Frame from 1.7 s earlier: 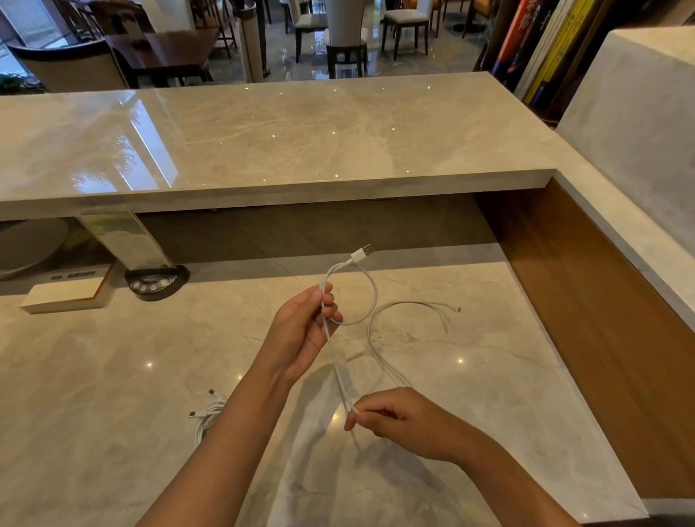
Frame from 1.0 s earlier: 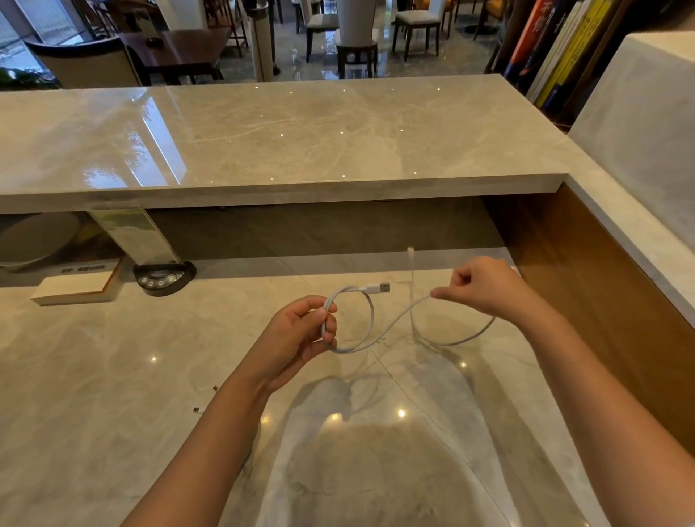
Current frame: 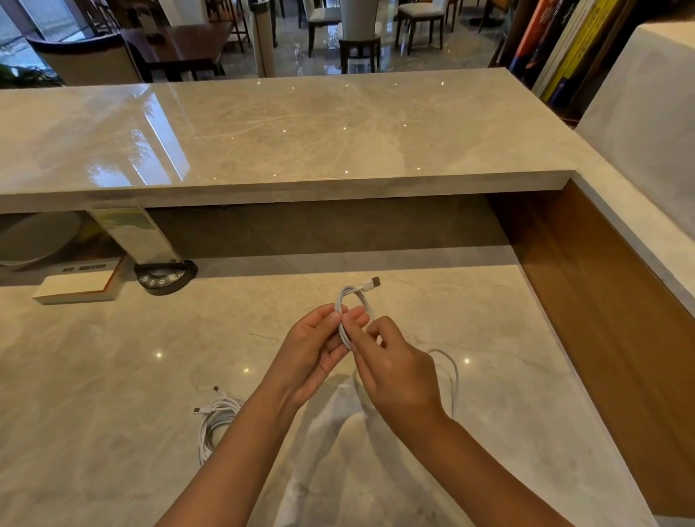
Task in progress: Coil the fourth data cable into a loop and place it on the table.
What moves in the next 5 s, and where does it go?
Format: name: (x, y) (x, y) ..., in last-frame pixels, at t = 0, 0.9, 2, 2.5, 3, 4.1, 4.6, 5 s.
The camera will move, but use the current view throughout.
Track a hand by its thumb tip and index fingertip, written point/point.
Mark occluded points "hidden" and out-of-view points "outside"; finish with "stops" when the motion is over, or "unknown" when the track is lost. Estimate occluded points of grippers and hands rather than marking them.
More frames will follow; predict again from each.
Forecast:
white USB cable: (353, 313) (359, 345) (334, 310) (360, 325) (357, 328) (364, 328) (378, 329) (381, 338)
left hand: (340, 312)/(353, 304) (336, 331)/(347, 334) (319, 308)/(327, 307) (338, 326)/(347, 323) (340, 333)/(342, 327) (343, 325)/(349, 322) (353, 324)/(364, 322) (356, 328)/(374, 332)
right hand: (356, 343)/(345, 315) (426, 318)/(430, 327) (358, 361)/(353, 335) (403, 331)/(415, 323) (396, 352)/(388, 336) (374, 331)/(369, 325) (420, 312)/(419, 304) (425, 317)/(415, 312)

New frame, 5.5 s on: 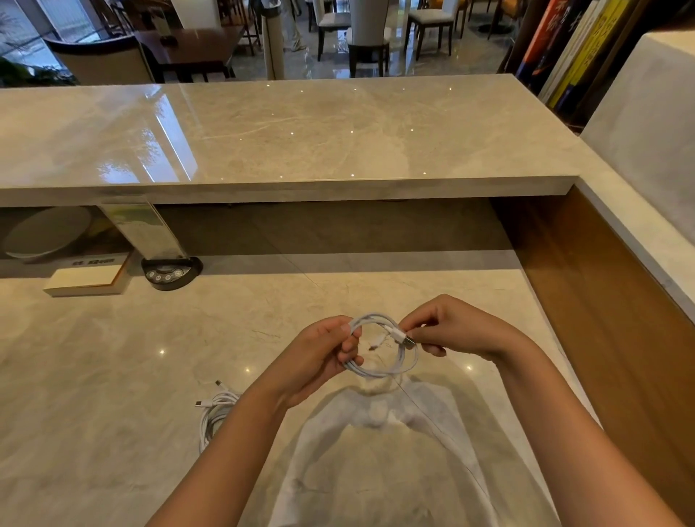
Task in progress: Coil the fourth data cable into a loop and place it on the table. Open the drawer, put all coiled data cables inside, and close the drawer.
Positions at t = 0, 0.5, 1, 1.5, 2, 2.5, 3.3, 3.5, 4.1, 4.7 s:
white USB cable: (377, 346) (387, 356) (395, 357) (380, 356) (353, 369) (259, 443) (215, 422) (215, 425) hidden hidden
left hand: (352, 325)/(360, 336) (367, 331)/(381, 339) (374, 342)/(380, 327) (352, 341)/(366, 307) (346, 400)/(343, 374) (264, 482)/(253, 461) (206, 457)/(207, 421) (203, 465)/(208, 416) (216, 439)/(225, 401) (333, 522)/(318, 482)
right hand: (407, 335)/(394, 343) (378, 333)/(375, 324) (393, 320)/(392, 334) (394, 343)/(395, 338) (373, 363)/(369, 348) (286, 420)/(277, 411) (245, 426)/(237, 407) (252, 430)/(238, 407) (275, 430)/(268, 404) outside

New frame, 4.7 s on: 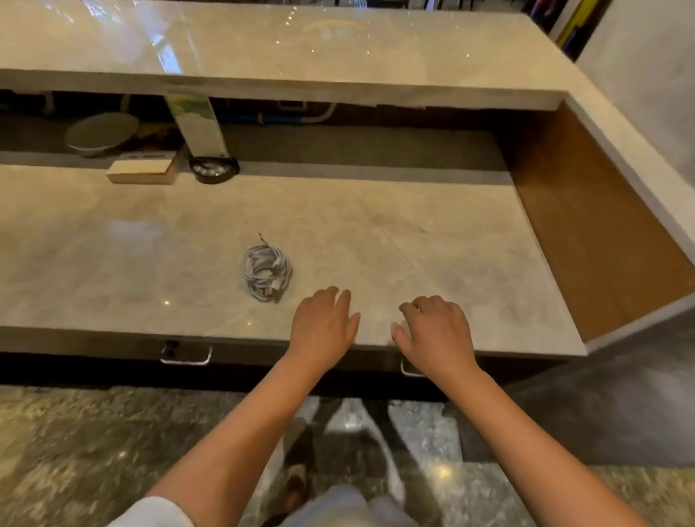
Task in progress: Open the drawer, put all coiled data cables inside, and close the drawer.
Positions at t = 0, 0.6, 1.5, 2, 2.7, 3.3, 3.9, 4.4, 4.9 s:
bunch of coiled white cables: (266, 272) (266, 272) (266, 272) (266, 272) (266, 272) (266, 272) (265, 273) (283, 255) (292, 238)
wood-fronted drawer with metal handle: (434, 362) (434, 362) (441, 419) (432, 411) stops
left hand: (355, 314)/(343, 298) (341, 324)/(333, 294) (341, 324)/(334, 294) (342, 326)/(335, 295) (340, 325)/(334, 292) (339, 328)/(332, 298) stops
right hand: (400, 329)/(408, 323) (397, 394)/(408, 361) (393, 518)/(417, 474) outside/(417, 497) (391, 343)/(389, 337) (297, 279)/(267, 266) (289, 279)/(286, 274) (297, 273)/(297, 265) (299, 261)/(309, 257)

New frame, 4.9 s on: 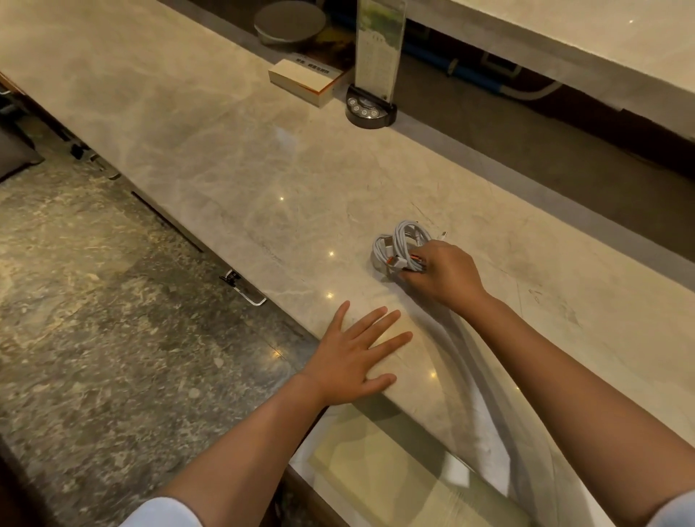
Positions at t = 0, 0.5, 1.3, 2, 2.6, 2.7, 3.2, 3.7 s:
bunch of coiled white cables: (401, 249) (476, 372) (376, 459) (356, 469) (340, 507) stops
wood-fronted drawer with metal handle: (391, 476) (391, 476) (391, 476) (391, 476) (391, 476) (391, 476) (391, 476) outside
right hand: (394, 271)/(409, 270) (461, 388)/(475, 385) (373, 486)/(378, 480) (367, 464)/(372, 453) (365, 455)/(391, 418) (363, 470)/(391, 433) outside outside/(404, 520)

